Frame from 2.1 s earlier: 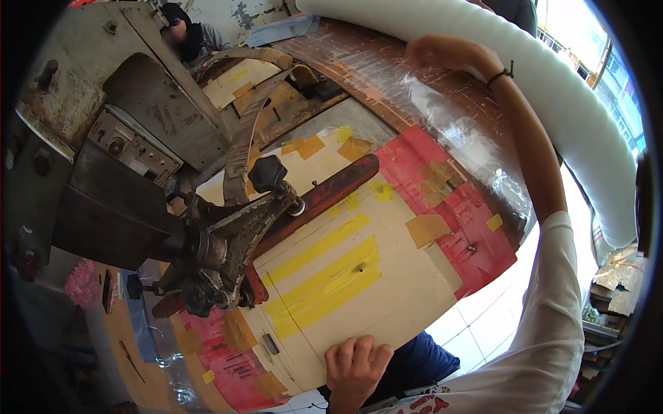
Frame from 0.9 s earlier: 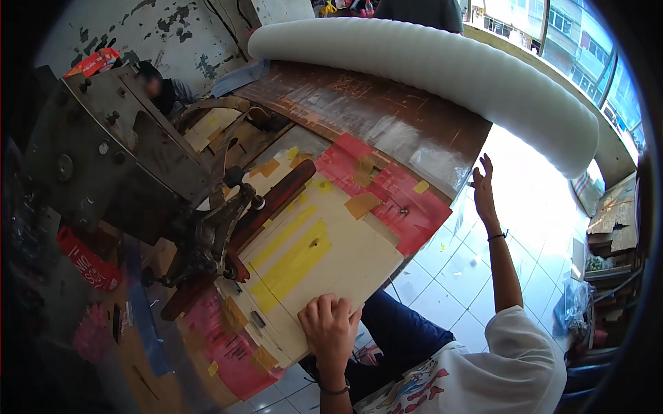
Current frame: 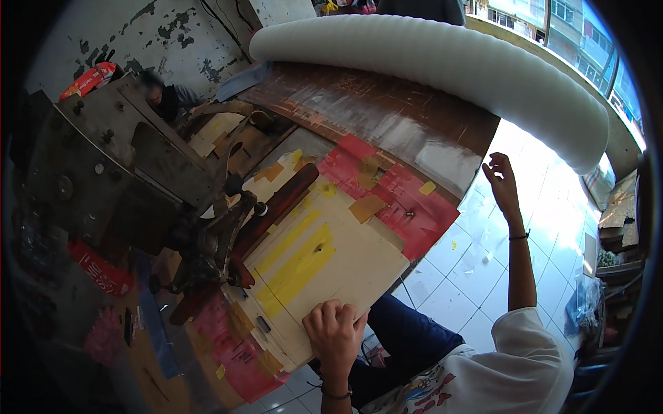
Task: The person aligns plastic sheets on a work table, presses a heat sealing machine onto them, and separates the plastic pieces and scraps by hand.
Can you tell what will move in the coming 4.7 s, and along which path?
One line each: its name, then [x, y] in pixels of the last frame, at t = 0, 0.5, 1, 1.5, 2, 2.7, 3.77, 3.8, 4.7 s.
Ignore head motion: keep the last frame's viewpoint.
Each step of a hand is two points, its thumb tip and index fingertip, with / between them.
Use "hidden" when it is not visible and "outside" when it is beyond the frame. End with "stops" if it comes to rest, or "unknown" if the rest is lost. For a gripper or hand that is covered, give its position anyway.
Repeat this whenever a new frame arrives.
left hand: [363, 313]/[350, 313] [365, 314]/[352, 317] [366, 316]/[355, 316] [366, 319]/[356, 318] [377, 311]/[356, 311] [467, 199]/[447, 168] [202, 372]/[179, 370] [203, 377]/[179, 375] [187, 372]/[188, 370]
right hand: [483, 165]/[489, 156] [419, 184]/[430, 146] [355, 112]/[374, 98] [347, 121]/[352, 103] [485, 151]/[491, 136] [464, 187]/[468, 173] [390, 116]/[385, 100] [382, 119]/[377, 103] [306, 349]/[301, 345]

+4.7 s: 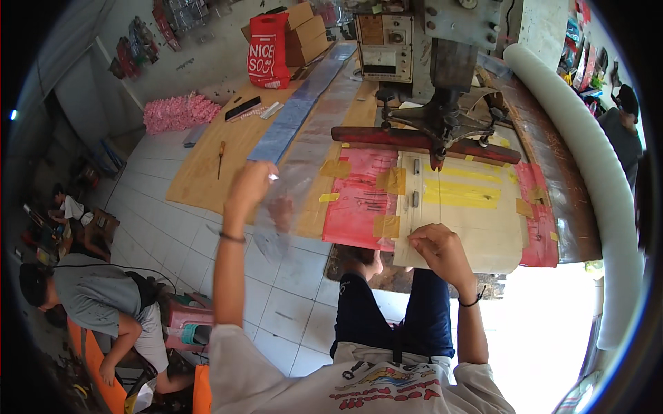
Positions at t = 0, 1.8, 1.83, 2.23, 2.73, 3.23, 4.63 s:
long clear plastic sheet: [295, 160] [465, 167] [462, 163] [445, 310] [514, 304] [503, 235] [423, 218]
right hand: [414, 244]/[413, 238] [469, 322]/[468, 319] [476, 324]/[475, 322] [530, 344]/[537, 332] [581, 295]/[586, 287] [503, 256]/[510, 249] [435, 203]/[434, 184]

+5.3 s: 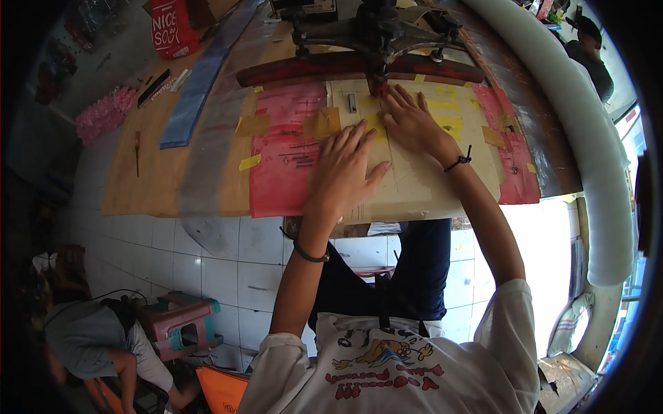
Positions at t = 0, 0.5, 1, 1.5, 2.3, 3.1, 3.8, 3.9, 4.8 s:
left hand: [384, 163]/[370, 130] [376, 151]/[369, 125] [373, 151]/[366, 126] [373, 151]/[367, 125] [349, 153]/[340, 121] [368, 168]/[365, 137] [377, 167]/[371, 134] [376, 168]/[370, 135] unknown
right hand: [384, 115]/[382, 96] [381, 105]/[382, 83] [361, 98]/[369, 80] [379, 118]/[379, 99] [392, 142]/[390, 122] [389, 131]/[387, 113] [357, 97]/[365, 84] [353, 99]/[363, 80] [380, 125]/[382, 97]

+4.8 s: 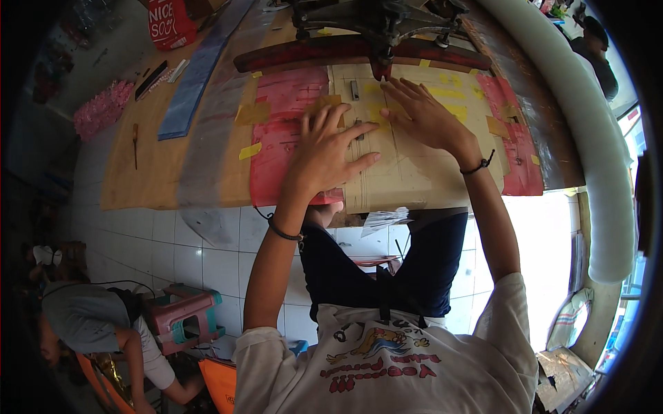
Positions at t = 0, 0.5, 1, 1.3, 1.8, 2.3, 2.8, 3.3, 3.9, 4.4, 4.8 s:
right hand: [381, 114]/[383, 86] [372, 101]/[374, 78] [416, 145]/[417, 122] [415, 147]/[410, 121] [411, 152]/[407, 128] [411, 153]/[408, 129] [410, 152]/[408, 129] [415, 149]/[414, 130] [411, 195]/[431, 161] [409, 199]/[431, 165] [408, 200]/[429, 167]

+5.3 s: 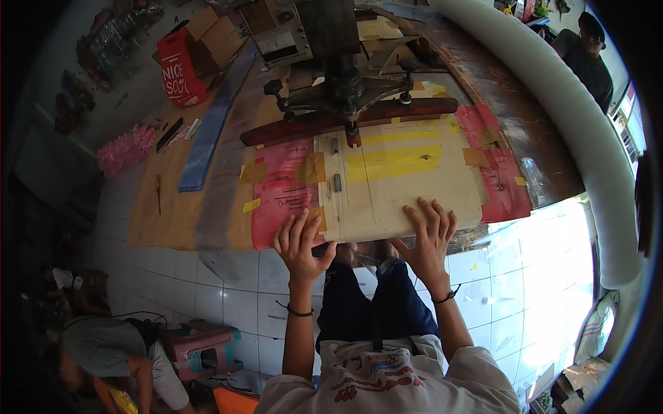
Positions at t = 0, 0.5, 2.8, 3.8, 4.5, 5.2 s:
long clear plastic sheet: [366, 191] [364, 193] [315, 204] [327, 200] [361, 183] [362, 185]
left hand: [333, 240]/[316, 217] [332, 240]/[315, 218] [323, 269]/[284, 247] [334, 262]/[296, 231] [336, 239]/[313, 217] [334, 239]/[314, 219]

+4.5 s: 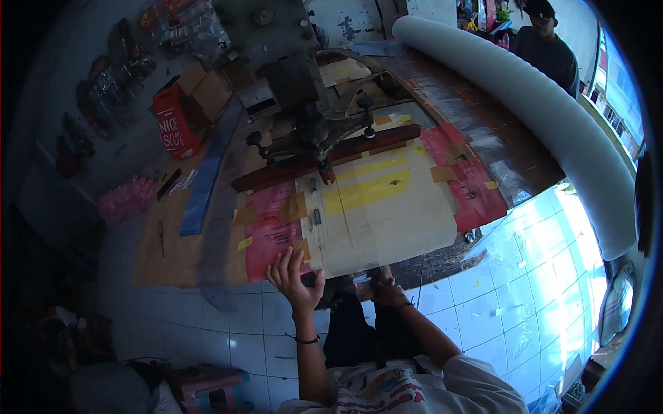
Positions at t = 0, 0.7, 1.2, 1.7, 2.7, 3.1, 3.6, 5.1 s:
long clear plastic sheet: [344, 219] [346, 222] [345, 221] [345, 225] [278, 257] [267, 268] [276, 266] [343, 226]
right hand: [368, 299]/[371, 282] [371, 294]/[372, 282] [371, 296]/[372, 286] [373, 294]/[372, 286] [368, 294]/[369, 283] [356, 301]/[356, 289] [356, 302]/[356, 290] [392, 324]/[388, 320]

